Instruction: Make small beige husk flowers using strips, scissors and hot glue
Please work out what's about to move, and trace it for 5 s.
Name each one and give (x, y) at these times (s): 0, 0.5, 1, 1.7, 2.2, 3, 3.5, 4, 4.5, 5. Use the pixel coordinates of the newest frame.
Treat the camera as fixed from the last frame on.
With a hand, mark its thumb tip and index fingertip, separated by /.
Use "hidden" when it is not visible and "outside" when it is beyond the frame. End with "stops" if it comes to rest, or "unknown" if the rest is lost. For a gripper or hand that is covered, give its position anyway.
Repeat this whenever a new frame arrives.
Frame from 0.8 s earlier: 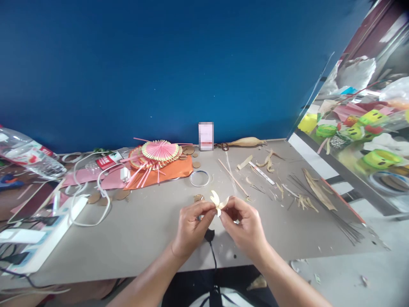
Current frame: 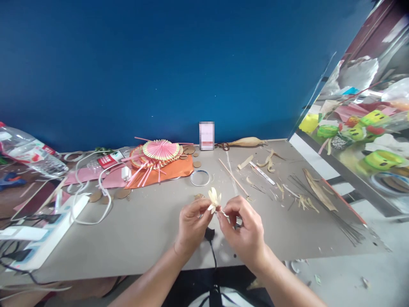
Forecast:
small beige husk flower: (215, 202) (217, 201) (217, 201) (199, 189) (177, 179) (211, 190) (217, 194) (217, 196) (214, 184) (217, 189)
black hot glue gun: (209, 232) (209, 232) (209, 232) (209, 232) (196, 219) (234, 213) (244, 214) (227, 200) (254, 189) (246, 208)
left hand: (214, 208)/(218, 211) (218, 210)/(220, 212) (220, 212)/(220, 213) (203, 198)/(204, 200) (183, 186)/(183, 187) (213, 196)/(212, 199) (219, 200)/(219, 203) (222, 200)/(220, 205) (219, 191)/(216, 193) (220, 195)/(220, 201)
right hand: (222, 214)/(223, 217) (223, 214)/(219, 217) (225, 212)/(222, 215) (212, 225)/(214, 221) (207, 231)/(205, 215) (246, 224)/(240, 214) (250, 225)/(248, 215) (227, 212)/(231, 205) (244, 195)/(249, 195) (243, 217)/(237, 219)

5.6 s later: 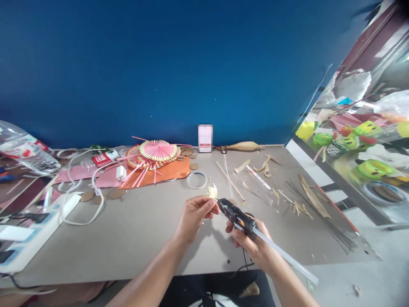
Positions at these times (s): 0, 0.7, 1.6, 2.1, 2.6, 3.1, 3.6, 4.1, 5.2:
small beige husk flower: (213, 193) (212, 194) (210, 195) (210, 194) (217, 198) (233, 203) (227, 195) (222, 194) (218, 195)
black hot glue gun: (238, 218) (239, 220) (240, 221) (242, 218) (262, 220) (250, 212) (257, 212) (253, 216) (249, 220)
left hand: (216, 201)/(217, 209) (215, 201)/(215, 209) (214, 202)/(214, 210) (214, 202)/(213, 212) (220, 205)/(220, 212) (236, 208)/(234, 213) (229, 200)/(230, 205) (226, 202)/(226, 207) (222, 202)/(219, 210)
right hand: (232, 229)/(229, 228) (232, 233)/(231, 232) (233, 234)/(233, 236) (236, 234)/(238, 232) (259, 225)/(266, 239) (249, 215)/(259, 233) (255, 217)/(253, 232) (249, 223)/(247, 233) (242, 228)/(251, 237)

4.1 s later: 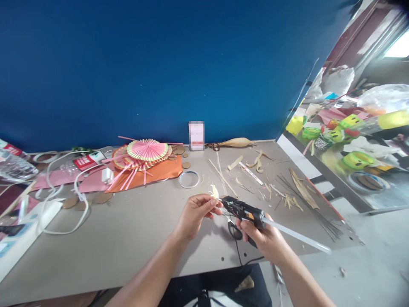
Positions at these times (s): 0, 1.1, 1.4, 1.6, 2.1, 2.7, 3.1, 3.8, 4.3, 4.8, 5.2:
small beige husk flower: (214, 193) (209, 194) (210, 194) (209, 195) (209, 195) (208, 196) (209, 197) (209, 198) (207, 202) stops
black hot glue gun: (244, 212) (240, 217) (240, 217) (240, 218) (240, 220) (241, 220) (241, 222) (241, 223) (241, 225) (243, 228) (243, 229)
left hand: (217, 200)/(218, 205) (213, 201)/(211, 208) (213, 202)/(211, 210) (214, 202)/(212, 211) (213, 202)/(210, 211) (213, 202)/(211, 210) (213, 205)/(210, 212) (213, 206)/(210, 211) (211, 208)/(211, 211) (209, 210)/(210, 213) (207, 211)/(209, 214)
right hand: (241, 220)/(240, 230) (234, 226)/(243, 234) (233, 227)/(242, 234) (232, 228)/(243, 235) (232, 230)/(242, 236) (233, 230)/(244, 237) (236, 234)/(239, 236) (234, 235)/(239, 237) (236, 237)/(242, 240) (238, 242)/(243, 247) (237, 244)/(245, 250)

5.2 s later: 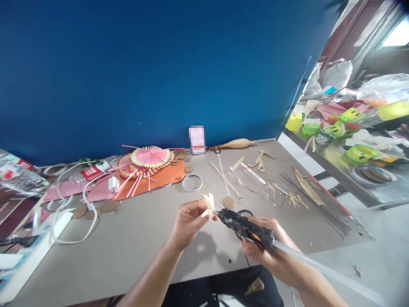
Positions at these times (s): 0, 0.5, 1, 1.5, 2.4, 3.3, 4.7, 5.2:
black hot glue gun: (247, 229) (248, 229) (247, 229) (247, 228) (249, 229) (236, 222) (231, 205) (231, 205)
right hand: (242, 244)/(250, 251) (243, 243)/(249, 249) (243, 243)/(247, 245) (243, 242)/(246, 239) (245, 244)/(249, 247) (247, 233)/(243, 224) (224, 212)/(220, 210) (224, 215)/(220, 216)

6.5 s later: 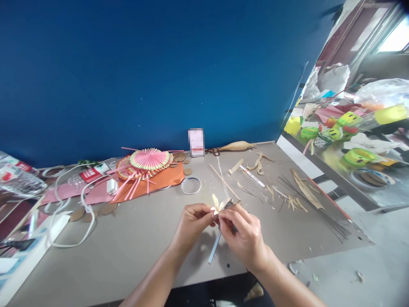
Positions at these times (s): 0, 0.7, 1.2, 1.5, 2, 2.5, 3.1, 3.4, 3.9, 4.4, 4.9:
small beige husk flower: (218, 206) (216, 205) (215, 205) (214, 206) (216, 210) (218, 214) (219, 218) (220, 221) (221, 221) (220, 217) (212, 210)
left hand: (219, 214)/(215, 221) (217, 212)/(217, 218) (216, 210)/(217, 215) (214, 210)/(216, 217) (213, 213)/(217, 219) (215, 216)/(220, 219) (216, 219)/(219, 225) (217, 221)/(220, 228) (217, 222)/(223, 226) (217, 218)/(219, 226) (215, 216)/(217, 220)
right hand: (225, 219)/(218, 219) (225, 222)/(216, 212) (224, 222)/(215, 211) (223, 225)/(214, 213) (223, 229)/(213, 217) (225, 223)/(221, 220) (223, 221)/(224, 223) (221, 222)/(225, 225) (218, 223)/(224, 221) (215, 221)/(221, 217) (220, 212)/(217, 213)

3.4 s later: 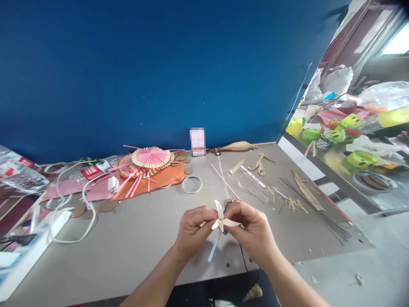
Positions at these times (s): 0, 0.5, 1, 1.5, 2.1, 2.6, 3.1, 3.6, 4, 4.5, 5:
small beige husk flower: (221, 220) (222, 220) (221, 216) (213, 209) (217, 201) (219, 204) (220, 200) (213, 197) (214, 197) (214, 200) (216, 204)
left hand: (218, 220)/(221, 227) (218, 222)/(224, 226) (218, 218)/(220, 226) (216, 215)/(218, 220) (218, 209)/(220, 216) (219, 211)/(218, 213) (217, 211)/(217, 205) (217, 204)/(219, 204) (218, 206)/(221, 205) (218, 206)/(218, 207) (217, 209)/(220, 214)
right hand: (222, 222)/(226, 225) (219, 223)/(225, 220) (217, 220)/(222, 216) (222, 212)/(219, 212) (218, 207)/(219, 206) (218, 210)/(221, 210) (219, 203)/(222, 206) (218, 206)/(218, 206) (218, 205)/(219, 202) (222, 207)/(222, 208) (220, 209)/(221, 211)

